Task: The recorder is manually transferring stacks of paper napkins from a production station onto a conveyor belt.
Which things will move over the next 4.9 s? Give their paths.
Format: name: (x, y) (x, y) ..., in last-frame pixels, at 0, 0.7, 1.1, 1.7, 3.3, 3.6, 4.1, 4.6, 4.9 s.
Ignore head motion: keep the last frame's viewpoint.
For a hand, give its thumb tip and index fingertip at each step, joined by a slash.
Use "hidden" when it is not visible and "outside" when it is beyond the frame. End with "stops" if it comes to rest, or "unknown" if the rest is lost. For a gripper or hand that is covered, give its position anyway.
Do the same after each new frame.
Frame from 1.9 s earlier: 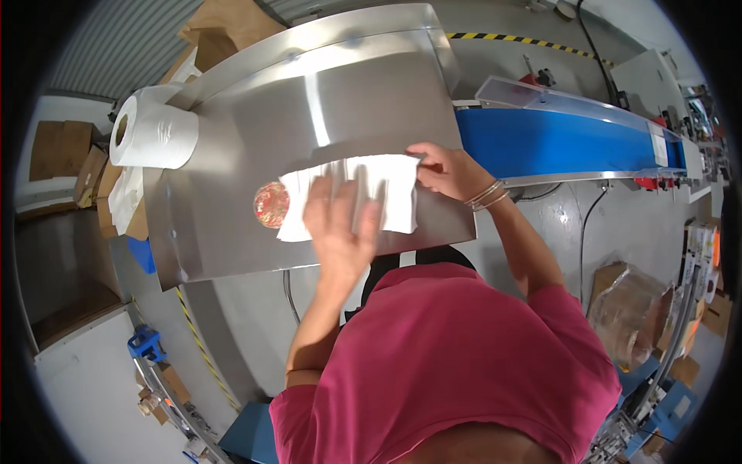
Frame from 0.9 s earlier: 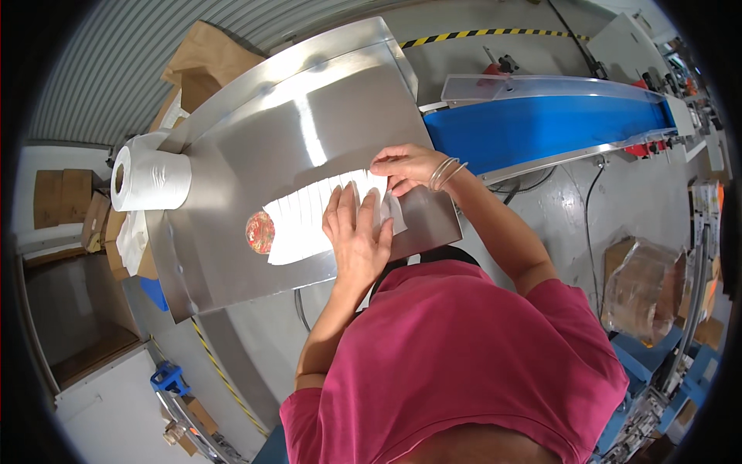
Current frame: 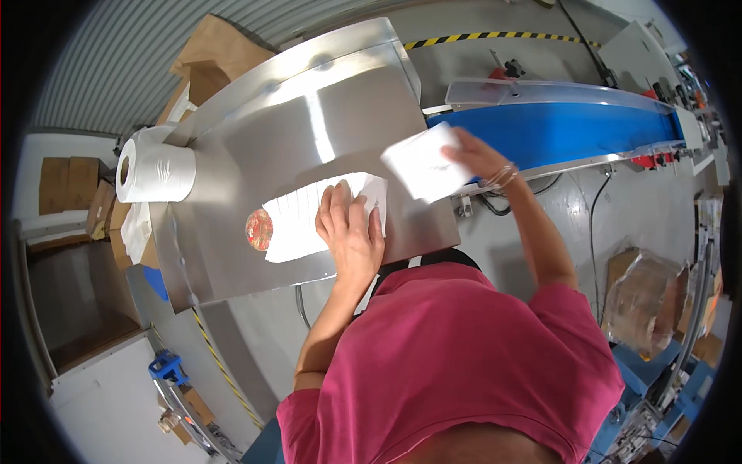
row of white folded napkins: (325, 216) (317, 215) (319, 216) (311, 217) (310, 219) (313, 219) (306, 219) stops
small white napkin stack: (427, 162) (571, 123) (571, 123) (571, 123) hidden hidden hidden hidden hidden
small white napkin stack: hidden (371, 191) (451, 153) (665, 124) (665, 124) (665, 124) hidden hidden hidden
small white napkin stack: hidden hidden hidden (354, 197) (628, 124) (628, 124) (628, 124) (628, 124) hidden
small white napkin stack: hidden hidden hidden hidden (488, 132) (623, 127) stops
small white napkin stack: hidden hidden hidden hidden hidden (333, 213) (457, 146) (624, 136) (624, 136)
small white napkin stack: hidden hidden hidden hidden hidden hidden hidden (275, 240) (378, 191)
left hand: (374, 215)/(362, 193) (365, 213)/(364, 193) (357, 210)/(346, 192) (357, 213)/(357, 195) (337, 216)/(330, 198) (339, 218)/(336, 201) (324, 217)/(315, 201) (330, 219)/(327, 206) (319, 220)/(309, 205)
right hand: (442, 151)/(436, 144) (389, 189)/(372, 166) (464, 132)/(465, 131) (374, 196)/(358, 180) (495, 118)/(502, 107) (386, 182)/(371, 160) (477, 123)/(483, 121) (356, 196)/(339, 176) (419, 153)/(419, 153)

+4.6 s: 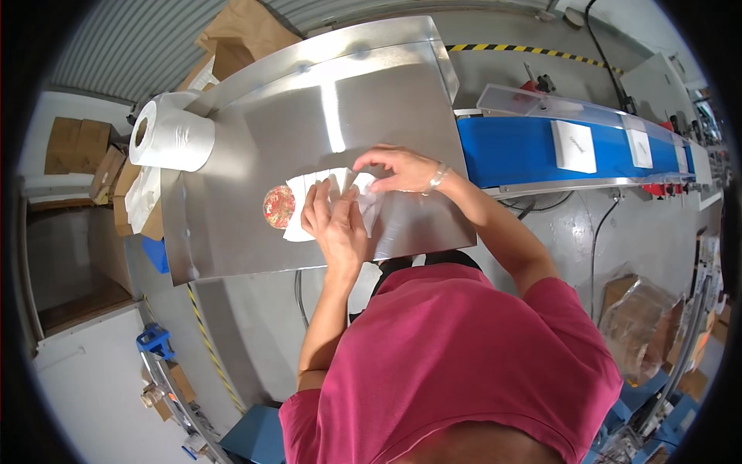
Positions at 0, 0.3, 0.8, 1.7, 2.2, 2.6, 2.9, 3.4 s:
small white napkin stack: (366, 195) (421, 178) (645, 158) (645, 158) (645, 158) (645, 158) (645, 158) hidden
small white napkin stack: hidden hidden (335, 207) (517, 141) (579, 151) stops
small white napkin stack: hidden hidden hidden hidden (348, 198) (515, 144) (550, 143) (550, 143)
left hand: (352, 206)/(350, 192) (340, 206)/(332, 190) (340, 210)/(338, 194) (327, 211)/(322, 195) (329, 209)/(314, 193) (318, 213)/(308, 195) (317, 215)/(313, 199) (313, 209)/(296, 194)
right hand: (380, 187)/(365, 165) (445, 153)/(444, 153) (401, 176)/(388, 147) (520, 120)/(539, 111) (366, 191)/(356, 172) (524, 129)/(542, 120) (416, 156)/(412, 134) (382, 173)/(379, 165)

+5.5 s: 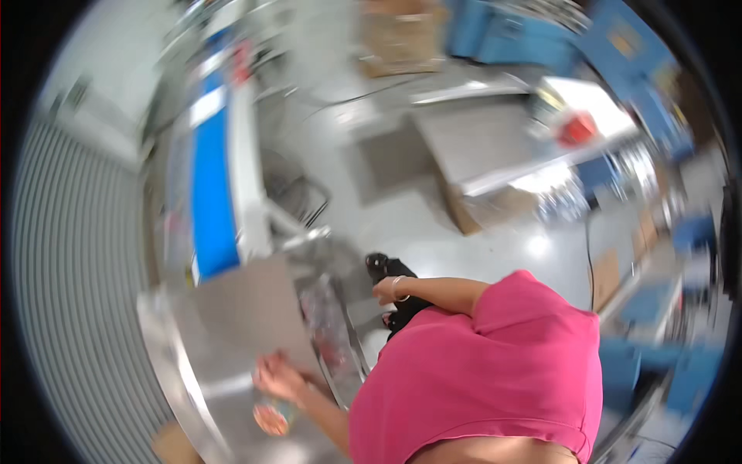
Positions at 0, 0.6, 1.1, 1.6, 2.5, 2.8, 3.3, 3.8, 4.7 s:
red can with blue-striped lid: (576, 129) (576, 129) (576, 129) (576, 129) (578, 150) (580, 149) (586, 149) (583, 149) (598, 143)
clear jar with cream-colored contents: (545, 106) (545, 106) (545, 106) (545, 106) (545, 106) (545, 106) (545, 106) (545, 106) (560, 111)
left hand: (268, 350)/(262, 351) (249, 326)/(253, 332) (513, 171)/(511, 165) (575, 166)/(578, 149) (584, 163)/(583, 136) (585, 161)/(585, 134) (589, 164)/(588, 136) (585, 161)/(583, 136) (571, 127)/(568, 112)
right hand: (386, 297)/(383, 292) (469, 281)/(468, 280) (553, 224)/(549, 230) (599, 167)/(598, 163) (596, 166)/(595, 160) (595, 167)/(594, 164) (600, 164)/(601, 162) (603, 159)/(603, 148) (605, 151)/(607, 142)

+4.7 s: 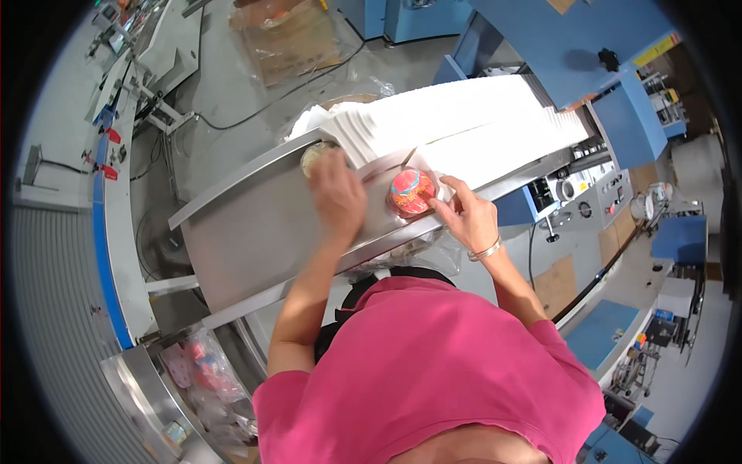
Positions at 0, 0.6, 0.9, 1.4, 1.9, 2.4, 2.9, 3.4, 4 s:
clear jar with cream-colored contents: (321, 161) (340, 228) (340, 228) (340, 228) (340, 228) (340, 228) (340, 228) (340, 228) (400, 114)
long row of white folded napkins: (423, 114) (422, 114) (423, 114) (415, 115) (413, 117) (392, 126) (260, 190) (271, 192) (278, 183)
left hand: (357, 173)/(343, 151) (318, 137)/(327, 154) (326, 143)/(325, 155) (315, 142)/(313, 141) (323, 135)/(316, 138) (319, 140)/(304, 140) (191, 220)/(198, 214) (208, 216)/(197, 205) (199, 222)/(193, 214)
right hand: (431, 202)/(441, 180) (487, 138)/(488, 131) (505, 83)/(502, 82) (498, 80)/(495, 81) (489, 84)/(496, 92) (458, 93)/(469, 97) (312, 149)/(332, 142) (335, 169)/(360, 153) (385, 144)/(407, 85)

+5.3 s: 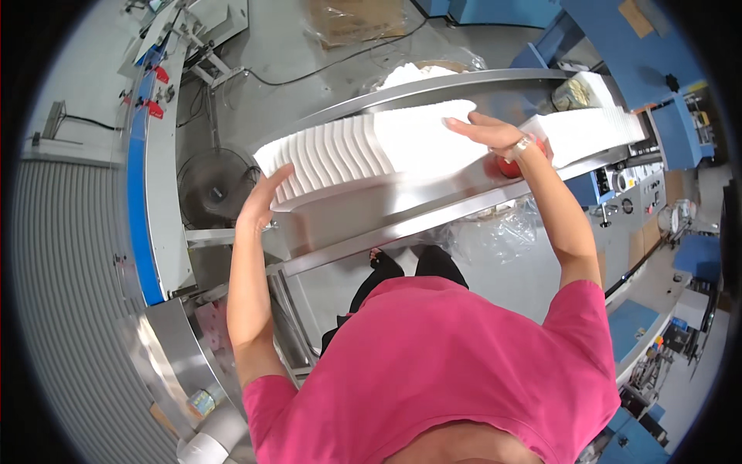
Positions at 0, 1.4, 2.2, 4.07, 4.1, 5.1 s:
can with red and gold patterned lid: (204, 401) (204, 401) (200, 429) (191, 433) stops
long row of white folded napkins: (369, 148) (176, 280) (185, 367) (160, 369) (160, 367) (165, 371)
small white napkin stack: hidden hidden hidden (80, 315) (84, 311) (64, 225)
left hand: (289, 166)/(283, 161) (180, 334)/(172, 323) (193, 414)/(199, 426) (162, 321)/(156, 326) (162, 323)/(154, 329) (164, 331)/(156, 333)
right hand: (451, 122)/(465, 120) (192, 221)/(184, 200) (163, 329)/(161, 322) (153, 291)/(152, 290) (149, 284)/(151, 281) (141, 240)/(140, 228)

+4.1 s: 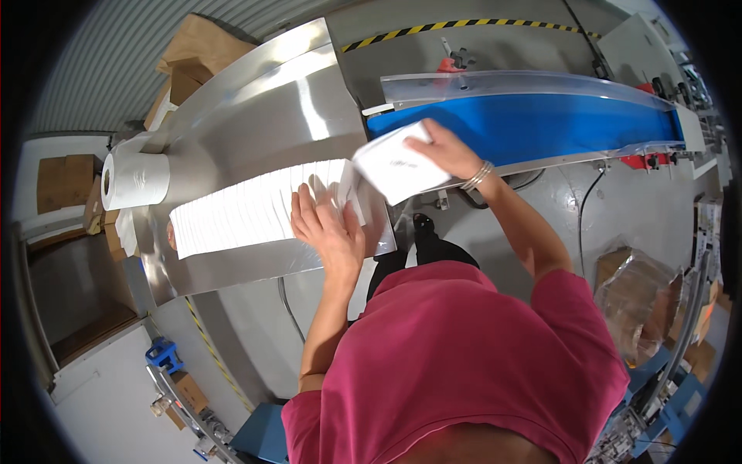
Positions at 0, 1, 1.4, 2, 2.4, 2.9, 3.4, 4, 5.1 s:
long row of white folded napkins: (263, 206) (258, 209) (253, 206) (248, 210) (248, 210) (239, 210) (242, 212) (241, 211) (234, 214)
small white napkin stack: (401, 164) (659, 125) (659, 125) (659, 125) (659, 125) hidden hidden hidden hidden
small white napkin stack: hidden (467, 123) (663, 130) (663, 130) (663, 130) (663, 130) (663, 130) hidden hidden
small white napkin stack: hidden hidden (346, 193) (622, 122) (622, 122) (622, 122) (622, 122) (622, 122) hidden
small white napkin stack: hidden hidden hidden (320, 194) (411, 145) (536, 121) stops
small white napkin stack: hidden hidden hidden hidden hidden (271, 242) (425, 137) (626, 137) (626, 137)
small white napkin stack: hidden hidden hidden hidden hidden hidden hidden (424, 137) (594, 119)
left hand: (348, 206)/(334, 188) (332, 203)/(324, 185) (339, 205)/(330, 187) (323, 205)/(321, 187) (311, 203)/(297, 186) (317, 204)/(312, 186) (303, 209)/(298, 192) (294, 209)/(283, 192) (288, 211)/(280, 193)
right hand: (410, 144)/(412, 136) (478, 108)/(496, 105) (362, 188)/(347, 162) (382, 165)/(374, 138) (424, 124)/(433, 124) (341, 185)/(328, 161) (448, 113)/(468, 96) (431, 125)/(443, 122) (466, 108)/(481, 102)

